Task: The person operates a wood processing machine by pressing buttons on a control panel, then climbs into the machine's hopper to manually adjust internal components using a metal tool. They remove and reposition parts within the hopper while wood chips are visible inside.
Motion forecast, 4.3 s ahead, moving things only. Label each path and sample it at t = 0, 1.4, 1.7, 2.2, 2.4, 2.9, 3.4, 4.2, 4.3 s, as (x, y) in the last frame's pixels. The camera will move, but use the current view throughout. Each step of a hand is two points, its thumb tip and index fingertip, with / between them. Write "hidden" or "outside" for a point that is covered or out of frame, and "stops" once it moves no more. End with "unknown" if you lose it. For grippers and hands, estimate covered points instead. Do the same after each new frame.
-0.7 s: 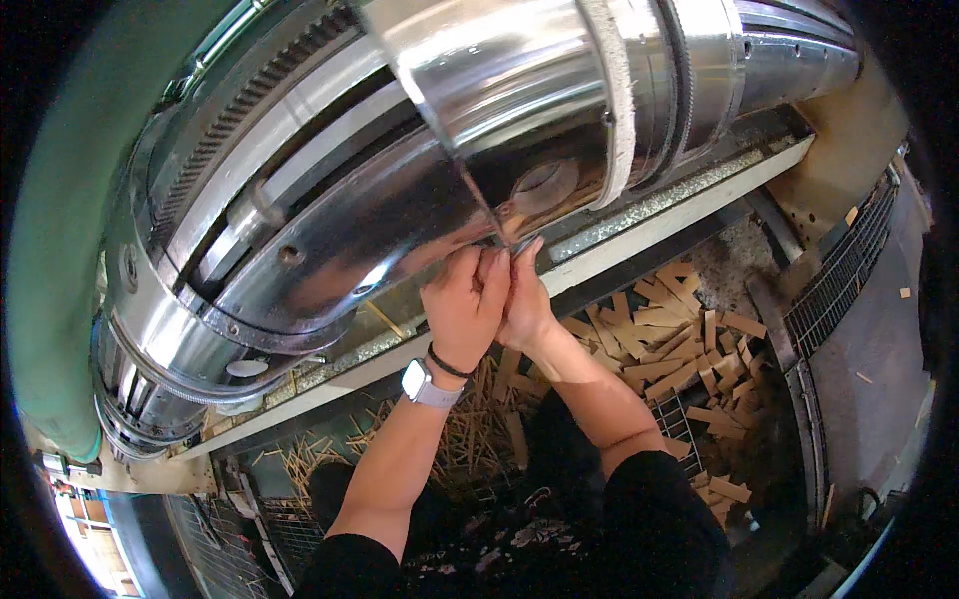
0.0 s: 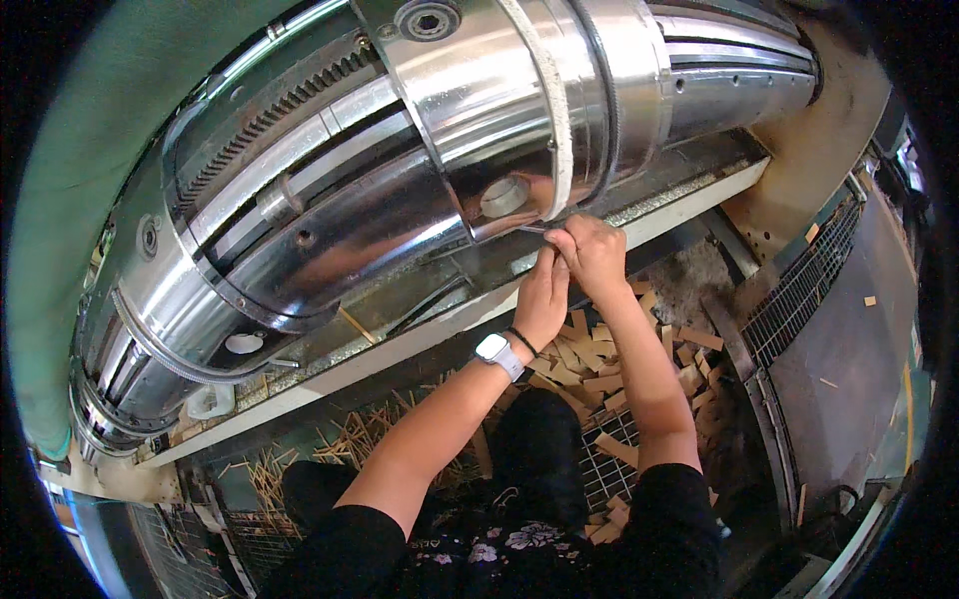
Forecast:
small silver hex key: (539, 231) (575, 279) (550, 236) (558, 235) (551, 253) (529, 255) (532, 260) hidden hidden
left hand: (563, 261)/(562, 252) (573, 287)/(559, 271) (578, 266)/(578, 254) (588, 267)/(592, 251) (570, 302)/(589, 267) (566, 339)/(581, 297) (569, 316)/(557, 298) (552, 258)/(537, 247) (549, 255)/(536, 245)
right hand: (547, 233)/(573, 240) (506, 245)/(513, 226) (522, 240)/(524, 232) (540, 247)/(539, 225) (528, 256)/(529, 235) (523, 260)/(521, 242) (512, 263)/(516, 231) (502, 240)/(518, 198) (500, 240)/(517, 197)

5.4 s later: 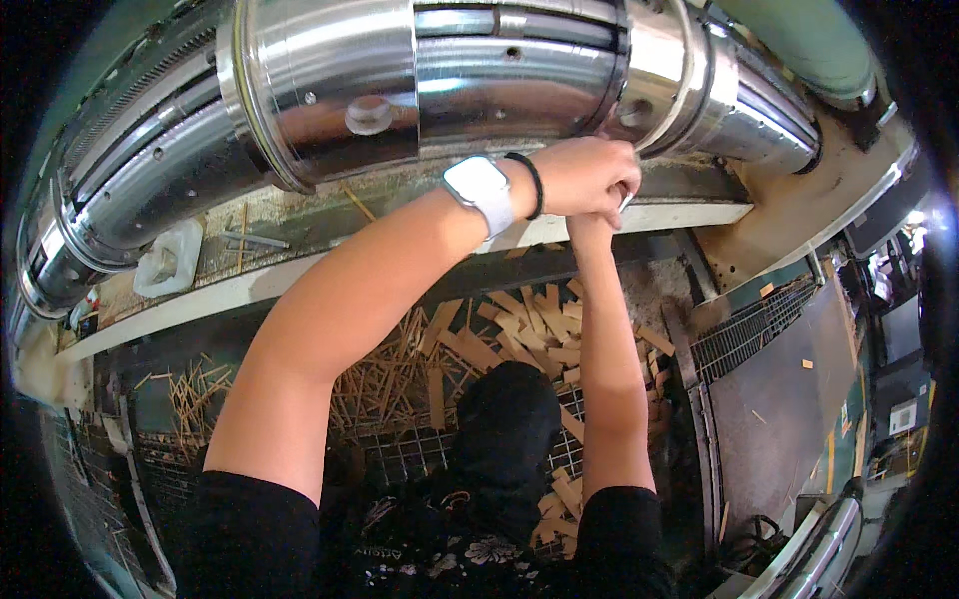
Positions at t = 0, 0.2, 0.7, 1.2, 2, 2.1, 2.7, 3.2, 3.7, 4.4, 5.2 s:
small silver hex key: (625, 199) (631, 196) (649, 186) (658, 216) (687, 467) (748, 484) hidden hidden hidden hidden hidden
dark metal wrench: (514, 177) (514, 177) (529, 190) (545, 206) (572, 562) (599, 570) (855, 219) hidden hidden hidden hidden
left hand: (619, 218)/(625, 191) (643, 213)/(620, 197) (651, 203)/(624, 193) (638, 234)/(644, 211) (689, 498)/(668, 490) (752, 516)/(730, 514) (868, 279)/(857, 285) (868, 229)/(860, 232) (907, 288)/(904, 290) (888, 246)/(883, 246) (865, 218)/(863, 225)
right hand: (570, 170)/(593, 148) (550, 179)/(564, 165) (513, 176)/(524, 174) (562, 191)/(563, 193) (557, 588)/(558, 577) (588, 595)/(587, 590) (855, 245)/(851, 260) (815, 202)/(813, 206) (842, 173)/(833, 191) (848, 291)/(847, 298) unknown

